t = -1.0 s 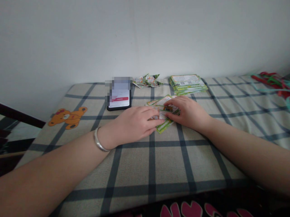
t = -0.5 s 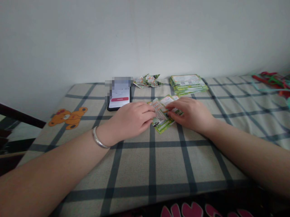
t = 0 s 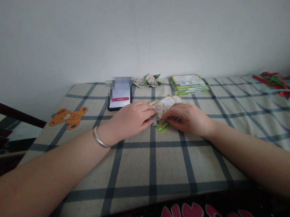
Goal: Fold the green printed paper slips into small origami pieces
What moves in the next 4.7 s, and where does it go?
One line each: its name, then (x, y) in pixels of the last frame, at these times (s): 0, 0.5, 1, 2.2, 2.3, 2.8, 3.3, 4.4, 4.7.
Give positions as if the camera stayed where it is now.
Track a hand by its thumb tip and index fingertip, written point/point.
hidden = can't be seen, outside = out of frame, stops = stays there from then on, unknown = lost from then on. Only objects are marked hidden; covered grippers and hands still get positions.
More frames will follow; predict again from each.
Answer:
partly folded green printed paper slip: (159, 115) (160, 120) (161, 120) (159, 122) (159, 121) (159, 123) (159, 121) (159, 120) (158, 122)
left hand: (155, 121)/(156, 115) (155, 128)/(158, 118) (157, 128)/(157, 117) (154, 122)/(156, 120) (154, 122)/(156, 120) (154, 127)/(154, 122) (154, 124)/(155, 122) (156, 121)/(151, 123) (156, 120)/(150, 122)
right hand: (169, 119)/(163, 119) (169, 122)/(161, 114) (168, 121)/(162, 118) (165, 125)/(165, 127) (164, 126)/(165, 127) (164, 127)/(163, 128) (165, 124)/(163, 126) (166, 119)/(166, 122) (162, 118)/(165, 120)

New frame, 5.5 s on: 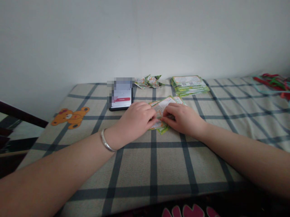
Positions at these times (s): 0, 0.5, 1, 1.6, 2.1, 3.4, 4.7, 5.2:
left hand: (158, 121)/(152, 121) (157, 121)/(155, 118) (157, 123)/(160, 123) (156, 123)/(160, 123) (156, 124)/(160, 123) (148, 121)/(151, 129) (154, 120)/(158, 110) (154, 121)/(160, 111)
right hand: (162, 118)/(165, 119) (162, 118)/(165, 119) (166, 118)/(165, 117) (169, 121)/(162, 123) (172, 121)/(167, 124) (184, 119)/(180, 123) (169, 119)/(165, 114) (168, 119)/(164, 115)

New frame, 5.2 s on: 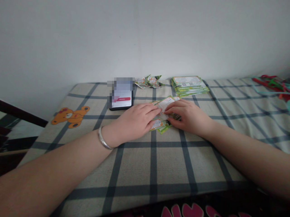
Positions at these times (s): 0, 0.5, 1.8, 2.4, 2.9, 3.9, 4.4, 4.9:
partly folded green printed paper slip: (162, 121) (161, 119) (162, 114) (162, 114) (163, 119) stops
left hand: (155, 121)/(161, 111) (154, 120)/(162, 111) (154, 112)/(156, 115) (153, 120)/(154, 119) (153, 120)/(155, 121) (153, 122)/(159, 126) (153, 122)/(159, 123) (158, 124)/(157, 124)
right hand: (169, 119)/(165, 115) (168, 118)/(167, 114) (171, 117)/(169, 116) (170, 121)/(166, 120) (169, 119)/(165, 119) (167, 124)/(167, 123) (173, 123)/(172, 123) (169, 125)/(171, 125)

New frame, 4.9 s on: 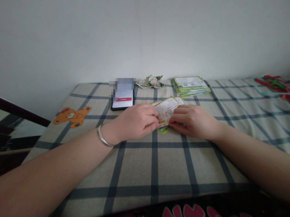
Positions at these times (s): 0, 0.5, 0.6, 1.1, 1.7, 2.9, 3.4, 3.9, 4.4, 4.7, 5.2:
left hand: (159, 124)/(158, 124) (159, 124)/(157, 123) (159, 124)/(157, 123) (159, 123)/(156, 123) (157, 122)/(157, 121) (160, 123)/(164, 124) (160, 124)/(161, 124) (156, 122)/(153, 128) (154, 123)/(161, 125) stops
right hand: (171, 125)/(172, 125) (171, 122)/(171, 124) (171, 122)/(170, 123) (167, 121)/(168, 122) (167, 119)/(169, 120) (168, 119)/(169, 120) (168, 119)/(170, 120) (168, 118)/(170, 120) (168, 118)/(170, 119) (168, 118)/(169, 120) (171, 119)/(167, 122)

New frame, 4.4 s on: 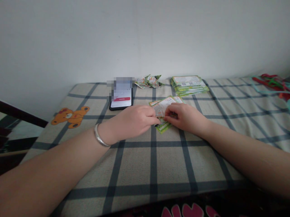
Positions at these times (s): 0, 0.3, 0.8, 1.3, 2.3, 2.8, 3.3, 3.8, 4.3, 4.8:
left hand: (152, 122)/(159, 124) (154, 123)/(162, 124) (153, 124)/(160, 124) (154, 124)/(161, 123) (154, 123)/(160, 123) (155, 123)/(160, 123) (154, 123)/(160, 123) (152, 122)/(157, 123) (153, 119)/(163, 112) (155, 121)/(163, 108)
right hand: (166, 117)/(168, 118) (166, 117)/(168, 119) (169, 118)/(165, 121) (173, 121)/(165, 123) (174, 121)/(166, 123) (179, 118)/(172, 122) unknown

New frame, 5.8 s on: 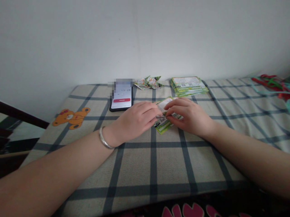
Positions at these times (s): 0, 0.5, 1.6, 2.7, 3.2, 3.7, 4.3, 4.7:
partly folded green printed paper slip: (163, 115) (161, 114) (157, 114) (161, 112) stops
left hand: (156, 118)/(160, 115) (157, 117)/(155, 119) (156, 115)/(154, 118) (159, 118)/(157, 120) (159, 117)/(158, 120) (158, 116)/(157, 119) (157, 115)/(158, 117) (158, 116)/(157, 115)
right hand: (168, 117)/(167, 118) (165, 119)/(166, 117) (167, 115)/(163, 112) (164, 117)/(164, 118) (165, 117)/(165, 119) (167, 115)/(168, 117) (165, 117)/(166, 112) (165, 115)/(165, 114)

